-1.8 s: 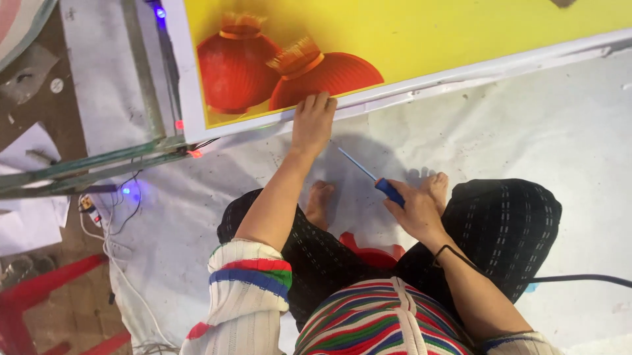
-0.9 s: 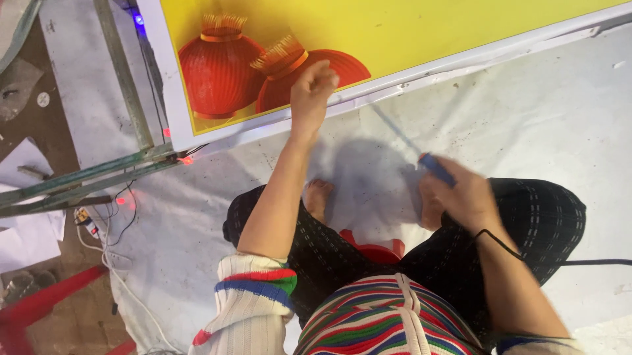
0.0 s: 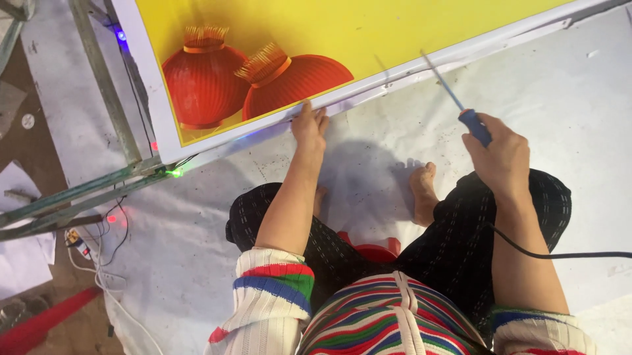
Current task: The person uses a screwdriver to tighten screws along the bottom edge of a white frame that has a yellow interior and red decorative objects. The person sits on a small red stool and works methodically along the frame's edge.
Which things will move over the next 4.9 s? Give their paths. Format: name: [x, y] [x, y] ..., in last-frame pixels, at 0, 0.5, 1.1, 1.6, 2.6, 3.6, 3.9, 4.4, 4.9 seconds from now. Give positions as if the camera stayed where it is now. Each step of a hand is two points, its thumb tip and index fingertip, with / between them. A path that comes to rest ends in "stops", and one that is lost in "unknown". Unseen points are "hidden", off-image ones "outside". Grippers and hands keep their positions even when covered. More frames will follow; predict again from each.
blue-handled screwdriver: [461, 108] [441, 119] [448, 115] [442, 117] [427, 126] [424, 127] [424, 123] [419, 127] [424, 125]
left hand: [306, 101]/[310, 106] [336, 98]/[326, 106] [340, 93]/[340, 93] [370, 71]/[369, 71] [414, 98]/[416, 94] [412, 97]/[414, 93] [428, 112]/[430, 114] [433, 133]/[428, 134] [441, 137]/[430, 134]
right hand: [470, 138]/[470, 116] [452, 142]/[458, 122] [463, 137]/[467, 118] [455, 138]/[459, 119] [438, 150]/[445, 134] [433, 149]/[439, 137] [441, 139]/[433, 136] [426, 163]/[434, 147] [428, 160]/[442, 144]

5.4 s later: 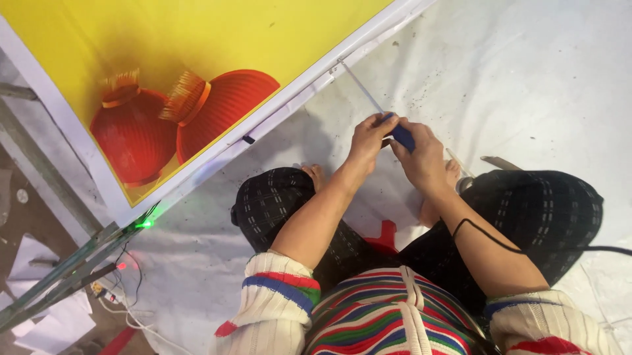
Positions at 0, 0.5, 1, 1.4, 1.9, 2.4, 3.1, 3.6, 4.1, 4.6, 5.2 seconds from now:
right hand: [395, 138]/[403, 121] [393, 134]/[396, 124] [396, 130]/[396, 123] [390, 130]/[391, 129] [393, 125]/[392, 125] [391, 132]/[398, 123] [385, 146]/[390, 122] [379, 147]/[387, 124] [381, 142]/[390, 121] [384, 141]/[390, 126] [385, 137]/[388, 126]

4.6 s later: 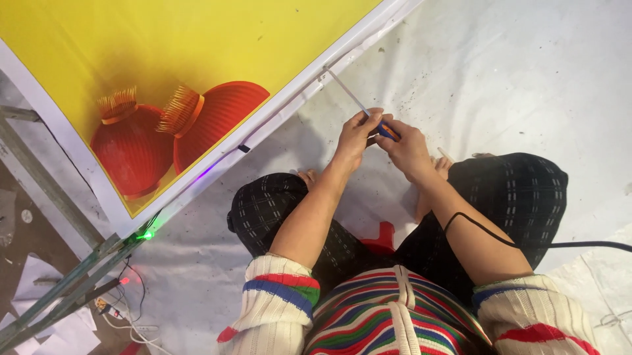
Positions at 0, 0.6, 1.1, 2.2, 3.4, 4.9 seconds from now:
left hand: [382, 112]/[382, 109] [380, 113]/[380, 110] [379, 115]/[378, 111] [382, 114]/[379, 111] [378, 112]/[376, 108] [372, 113]/[367, 109]
right hand: [375, 139]/[380, 125] [375, 135]/[378, 124] [373, 137]/[376, 113] [375, 141]/[382, 109] [378, 129]/[381, 116] [368, 139]/[375, 123]

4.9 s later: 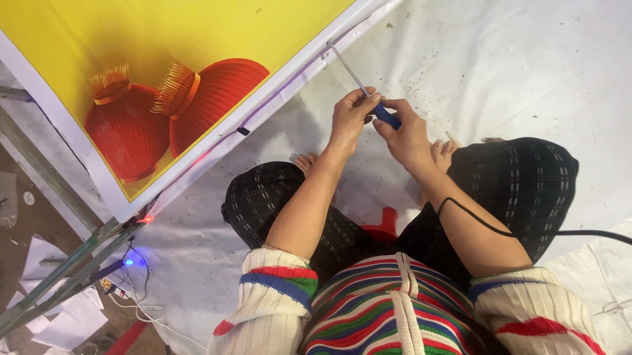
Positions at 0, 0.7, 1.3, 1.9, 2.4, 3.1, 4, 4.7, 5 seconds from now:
blue-handled screwdriver: [365, 93] [370, 91] [369, 94] [356, 105] [355, 104] [355, 107] [361, 104] stops
left hand: [380, 95]/[374, 90] [380, 96]/[380, 92] [378, 98]/[382, 94] [372, 104]/[363, 104] [369, 102]/[360, 101] [367, 108]/[357, 106] [370, 105]/[369, 106] [376, 106]/[374, 109] [377, 110]/[372, 111]
right hand: [374, 123]/[382, 106] [386, 117]/[384, 101] [381, 116]/[385, 108] [368, 126]/[374, 114] [365, 122]/[372, 113] [360, 125]/[366, 115] [372, 123]/[379, 108] [377, 122]/[382, 117] [389, 115]/[384, 123]

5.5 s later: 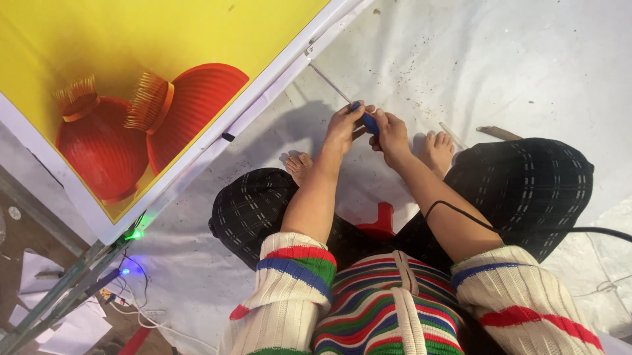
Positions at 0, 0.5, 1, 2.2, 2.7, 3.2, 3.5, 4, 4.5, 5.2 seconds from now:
blue-handled screwdriver: [350, 102] [349, 103] [349, 101] [364, 102] [358, 97] [356, 97] [354, 100] [355, 93] [360, 92] [361, 93]
left hand: [369, 103]/[363, 101] [367, 104]/[363, 101] [365, 104]/[359, 104] [348, 80]/[353, 72] [341, 72]/[348, 63] [338, 72]/[346, 64] [337, 67]/[346, 63] [357, 82]/[375, 86] [379, 91]/[383, 86] [376, 98]/[379, 88]
right hand: [378, 108]/[371, 118] [368, 114]/[377, 112] [359, 125]/[371, 110] [380, 130]/[384, 121] [374, 126]/[379, 118] [373, 125]/[378, 118] [366, 131]/[371, 112] [368, 139]/[375, 109] [373, 130]/[381, 102] [376, 112]/[378, 103]

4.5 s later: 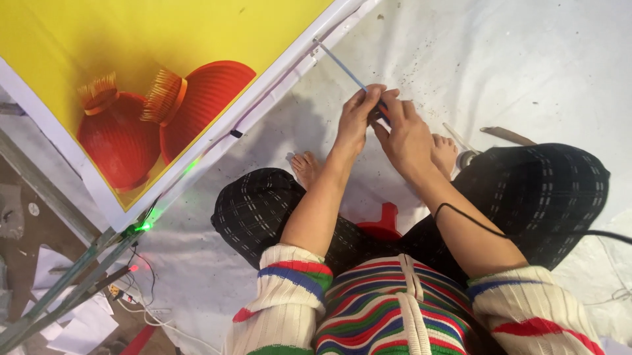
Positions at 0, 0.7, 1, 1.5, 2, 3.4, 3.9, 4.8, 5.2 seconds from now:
blue-handled screwdriver: [362, 89] [363, 90] [363, 87] [361, 87] [361, 84] [368, 98] [355, 100] stops
left hand: [380, 87]/[385, 84] [377, 94]/[381, 85] [377, 91]/[379, 85] [378, 88]/[382, 85] [379, 88]/[383, 85] [330, 93]/[326, 78] [262, 88]/[227, 63] stops
right hand: [375, 126]/[383, 98] [378, 108]/[381, 100] [374, 115]/[379, 93] [373, 113]/[374, 92] [377, 113]/[380, 96] [378, 123]/[378, 111] [364, 117]/[365, 117] [358, 116]/[363, 118] [367, 116]/[365, 98]

